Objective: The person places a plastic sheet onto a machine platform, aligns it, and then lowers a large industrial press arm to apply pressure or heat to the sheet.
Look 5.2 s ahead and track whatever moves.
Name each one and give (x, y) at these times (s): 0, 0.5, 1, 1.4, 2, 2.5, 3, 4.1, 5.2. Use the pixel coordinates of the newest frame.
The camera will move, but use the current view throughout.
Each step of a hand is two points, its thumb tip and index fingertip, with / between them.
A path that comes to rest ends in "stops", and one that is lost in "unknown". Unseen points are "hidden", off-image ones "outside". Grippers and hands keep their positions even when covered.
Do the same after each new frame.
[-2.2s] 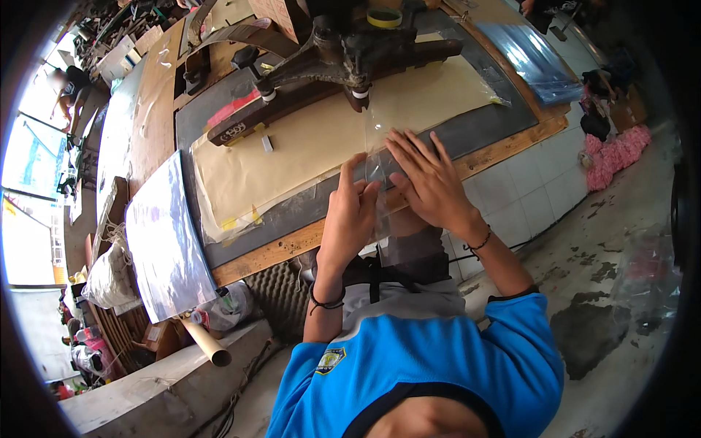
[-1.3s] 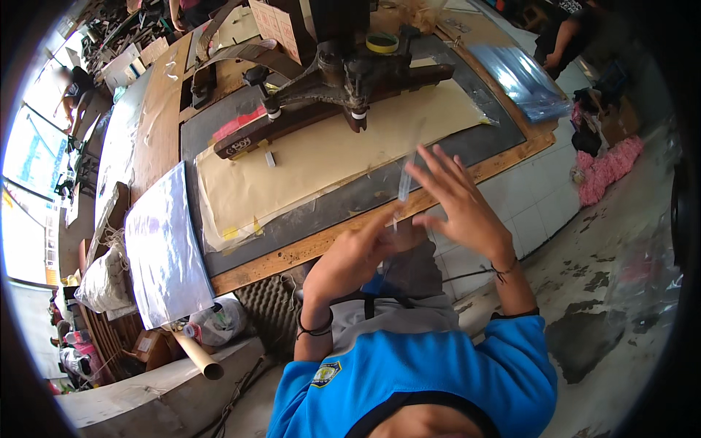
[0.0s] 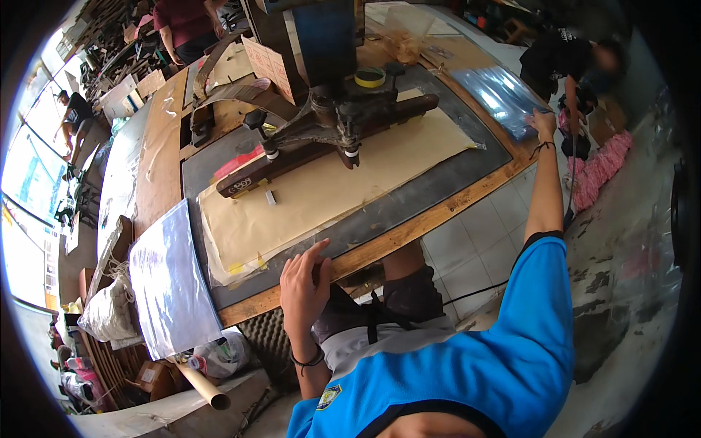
left hand: (327, 260)/(326, 241) (331, 261)/(330, 242) (209, 227)/(204, 210) (199, 200)/(191, 189) (189, 200)/(187, 199) (186, 201)/(185, 199) (188, 203)/(186, 200) (141, 246)/(130, 261) (87, 295)/(108, 287)
right hand: (533, 107)/(537, 110) (527, 114)/(538, 113) (475, 110)/(469, 110) (323, 302)/(336, 276) (323, 298)/(335, 281) (322, 291)/(336, 274) stops

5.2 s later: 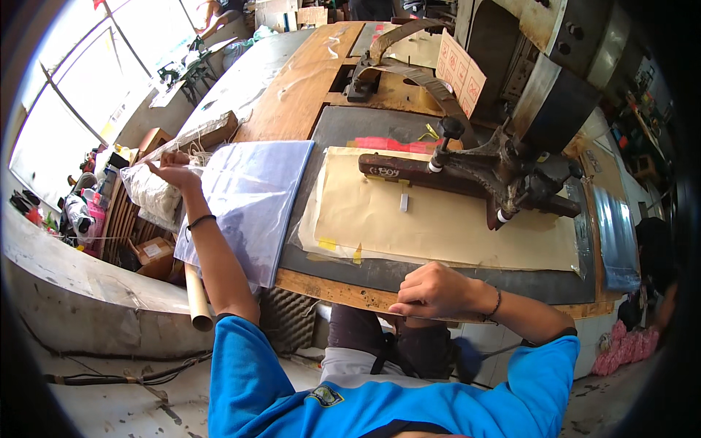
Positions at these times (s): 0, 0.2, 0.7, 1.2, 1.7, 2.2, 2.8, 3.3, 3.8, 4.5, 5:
wide clear plastic sheet: (225, 203) (221, 208) (167, 236) (169, 321) (233, 294) (439, 320) (453, 299) (458, 280) (466, 278) (459, 290) (470, 289)
left hand: (143, 160)/(170, 166) (144, 200)/(163, 185) (87, 241)/(106, 197) (76, 378)/(68, 356) (59, 356)/(61, 348) (418, 252)/(412, 215) (445, 282)/(438, 226) (448, 264)/(437, 208) (436, 258)/(427, 214) (417, 274)/(413, 240) (423, 276)/(418, 235)
right hand: (394, 313)/(409, 306) (393, 314)/(408, 307) (390, 297)/(403, 294) (411, 287)/(408, 279) (359, 329)/(372, 263) (534, 302)/(537, 288) (528, 268)/(542, 246) (510, 246)/(516, 220) (548, 247)/(552, 234) (643, 258)/(643, 251) (574, 243)/(575, 233)

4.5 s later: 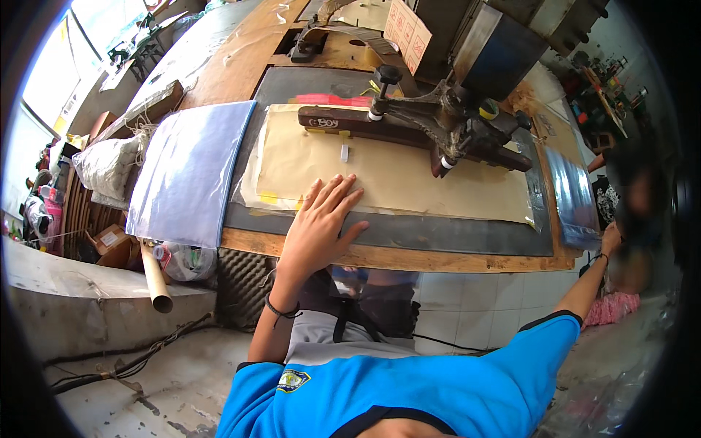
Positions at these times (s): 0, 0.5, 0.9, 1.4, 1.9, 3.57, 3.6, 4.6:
wide clear plastic sheet: (407, 239) (419, 237) (411, 217) (407, 223) (399, 221) stops
left hand: (363, 224)/(357, 191) (369, 226)/(361, 185) (365, 191)/(357, 146) (366, 186)/(355, 145) (363, 182)/(355, 153) (356, 200)/(346, 165) (356, 200)/(347, 165) (352, 191)/(343, 164)
right hand: (605, 222)/(604, 216) (527, 198)/(529, 188) (482, 201)/(484, 182) (476, 205)/(477, 187) (475, 200)/(474, 183) (473, 195)/(474, 184) stops

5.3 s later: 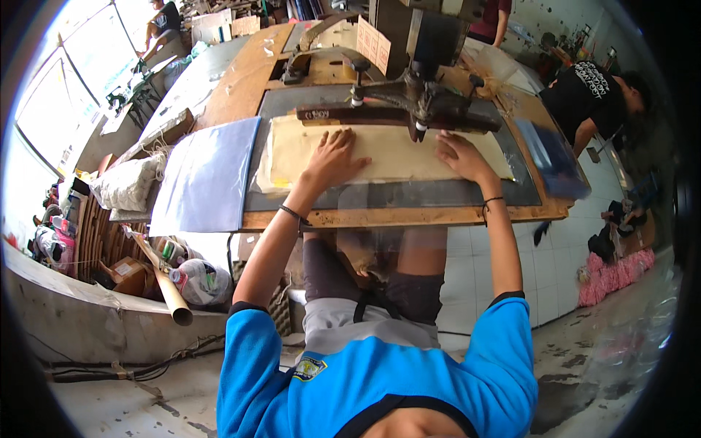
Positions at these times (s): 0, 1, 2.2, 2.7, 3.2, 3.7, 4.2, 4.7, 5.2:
wide clear plastic sheet: (396, 188) (392, 194) (386, 202) (389, 203) (390, 203) (391, 201) (391, 200) (392, 199) (394, 206)
left hand: (365, 162)/(349, 134) (363, 151)/(349, 128) (341, 190)/(338, 170) (346, 193)/(339, 169) (351, 186)/(340, 163) (342, 185)/(339, 165) (344, 188)/(338, 166) (345, 189)/(337, 167) (344, 199)/(337, 176)
right hand: (437, 155)/(440, 139) (441, 151)/(443, 138) (467, 174)/(466, 169) (471, 173)/(470, 168) (469, 172)/(468, 167) (466, 171)/(466, 167) (467, 173)/(467, 169) (468, 173)/(467, 170) (472, 179)/(472, 176)

